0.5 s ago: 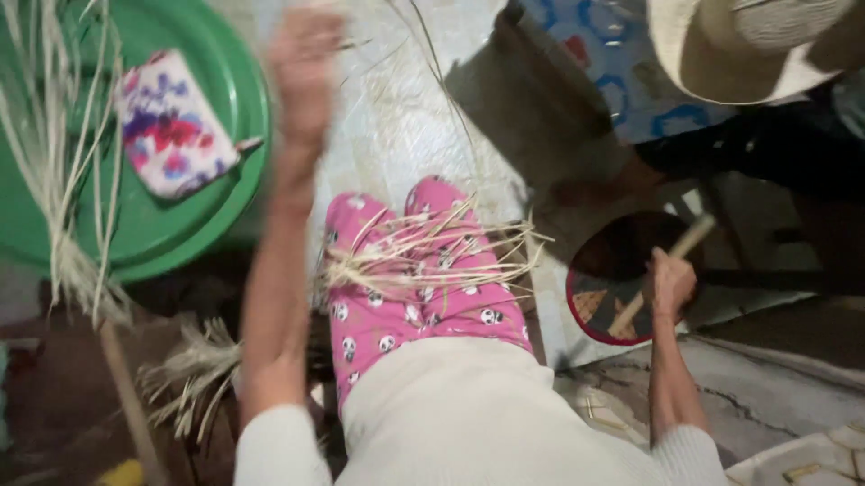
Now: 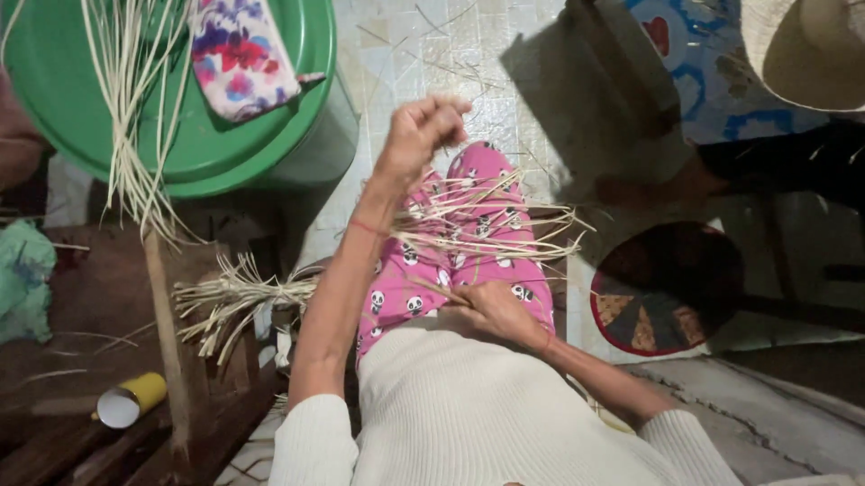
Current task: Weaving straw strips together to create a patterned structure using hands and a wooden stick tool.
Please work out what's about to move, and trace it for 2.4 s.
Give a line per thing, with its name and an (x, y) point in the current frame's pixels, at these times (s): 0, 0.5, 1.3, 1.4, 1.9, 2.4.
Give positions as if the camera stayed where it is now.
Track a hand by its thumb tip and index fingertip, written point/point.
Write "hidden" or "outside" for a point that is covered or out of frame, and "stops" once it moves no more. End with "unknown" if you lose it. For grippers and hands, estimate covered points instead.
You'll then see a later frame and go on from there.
flat wooden stick: (466, 302) (540, 205) (599, 228) (616, 202) (583, 179) (588, 119)
thin straw strip: (480, 102) (516, 204) (548, 215) (550, 202) (566, 193) (561, 174)
left hand: (458, 115)/(467, 109) (511, 189)/(515, 189) (512, 213)/(515, 216) (501, 201)/(505, 203) (557, 213)/(551, 209) (558, 197)/(548, 213)
right hand: (454, 307)/(455, 307) (502, 221)/(505, 220) (584, 239)/(581, 244) (603, 225)/(604, 216) (564, 159)/(577, 191) (578, 119)/(576, 132)

